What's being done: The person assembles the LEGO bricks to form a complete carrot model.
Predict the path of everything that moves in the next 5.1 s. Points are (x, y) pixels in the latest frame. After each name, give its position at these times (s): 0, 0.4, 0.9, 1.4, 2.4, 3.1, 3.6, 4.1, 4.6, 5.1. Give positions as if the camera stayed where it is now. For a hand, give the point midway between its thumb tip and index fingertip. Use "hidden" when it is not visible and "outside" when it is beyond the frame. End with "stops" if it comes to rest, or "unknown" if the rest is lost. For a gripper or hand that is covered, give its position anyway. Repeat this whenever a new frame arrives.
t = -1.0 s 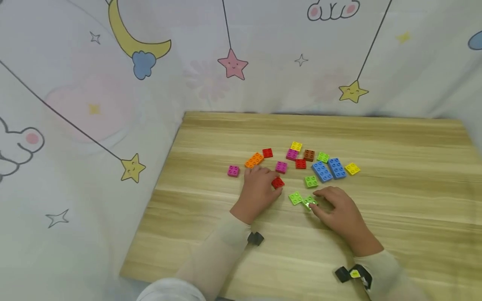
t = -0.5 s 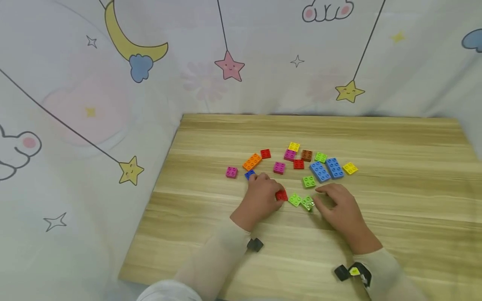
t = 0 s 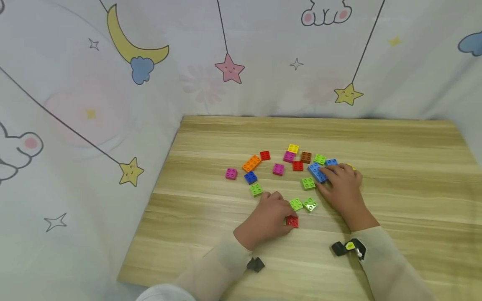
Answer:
small red square brick: (293, 222) (301, 208) (294, 217) (293, 221) hidden hidden hidden hidden hidden hidden
long light blue brick: (318, 173) (321, 173) (310, 205) (295, 213) (295, 216) (295, 215) (295, 215) (295, 213) stops
long light blue brick: (331, 163) (331, 163) (331, 163) (331, 163) (331, 163) (331, 163) (331, 163) (333, 170) (333, 172) (313, 202)
lime green square brick: (296, 204) (301, 191) stops
left hand: (290, 222) (299, 209) (290, 216) (285, 213) (285, 217) (286, 215) stops
right hand: (312, 175) (315, 173) (306, 206) (292, 213) (292, 217) (292, 215) (292, 214) (326, 171) (324, 167) (304, 199)

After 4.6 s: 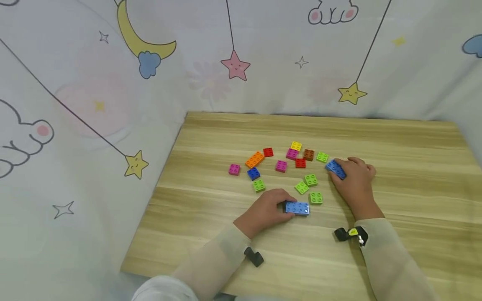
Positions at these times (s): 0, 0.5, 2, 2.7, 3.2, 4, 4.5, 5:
long light blue brick: (336, 170) (317, 199) (307, 208) stops
long orange brick: (255, 160) (255, 160) (255, 160) (255, 160) (256, 159) (265, 158) (281, 204) (286, 206)
left hand: (290, 209) (290, 208) (291, 209) (290, 205) (255, 156) (266, 159) (283, 204) (288, 206)
right hand: (326, 165) (307, 196) (298, 208) stops

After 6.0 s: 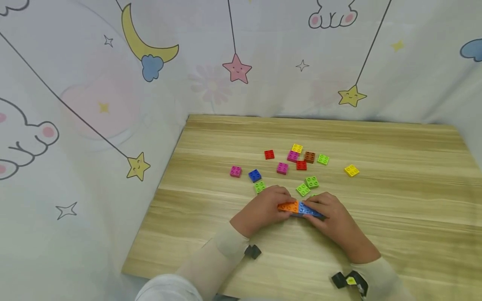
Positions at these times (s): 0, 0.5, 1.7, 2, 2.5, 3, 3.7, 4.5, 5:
lime green square brick: (312, 181) (312, 181) (312, 181) (312, 181) (315, 180) (320, 206) stops
right hand: (298, 209) (298, 209) (339, 168) (321, 174) (307, 181) (313, 206) (310, 200) (310, 204) (307, 203)

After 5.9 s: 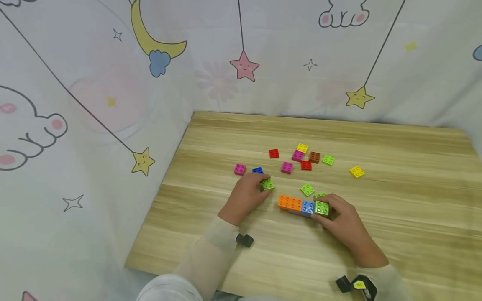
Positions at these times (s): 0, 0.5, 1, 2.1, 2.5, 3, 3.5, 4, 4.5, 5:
lime green square brick: (267, 184) (282, 199) (284, 199) (285, 201) stops
dark blue square brick: (258, 171) (258, 171) (258, 171) (258, 171) (258, 171) (260, 176) (296, 198) (296, 204) stops
left hand: (267, 185) (280, 200) (283, 197) (282, 200) (277, 188) (259, 174) (293, 198) (295, 204) stops

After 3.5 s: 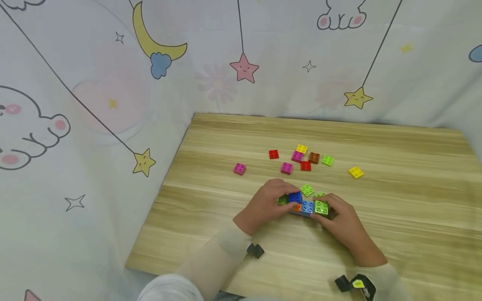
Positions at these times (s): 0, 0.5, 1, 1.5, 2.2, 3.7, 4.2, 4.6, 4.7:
brown square brick: (314, 158) (314, 158) (314, 158) (314, 158) (314, 158) (317, 195) (307, 204) stops
right hand: (306, 206) (306, 207) (306, 207) (306, 207) (313, 199) (310, 195) (301, 207) stops

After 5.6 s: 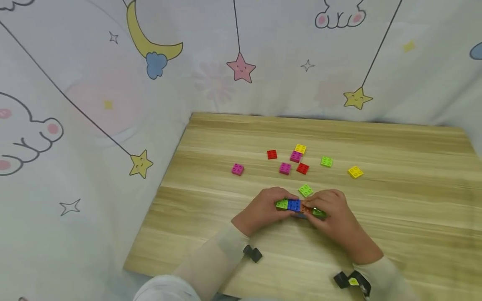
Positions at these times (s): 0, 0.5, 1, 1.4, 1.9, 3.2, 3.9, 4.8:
lime green square brick: hidden (320, 199) (320, 198) (329, 192) (314, 206) stops
left hand: (291, 206) (290, 206) (290, 207) (290, 207) (290, 206) (290, 207) (281, 181) (281, 176)
right hand: (298, 209) (312, 197) (315, 197) (319, 194) (307, 208) (306, 207) stops

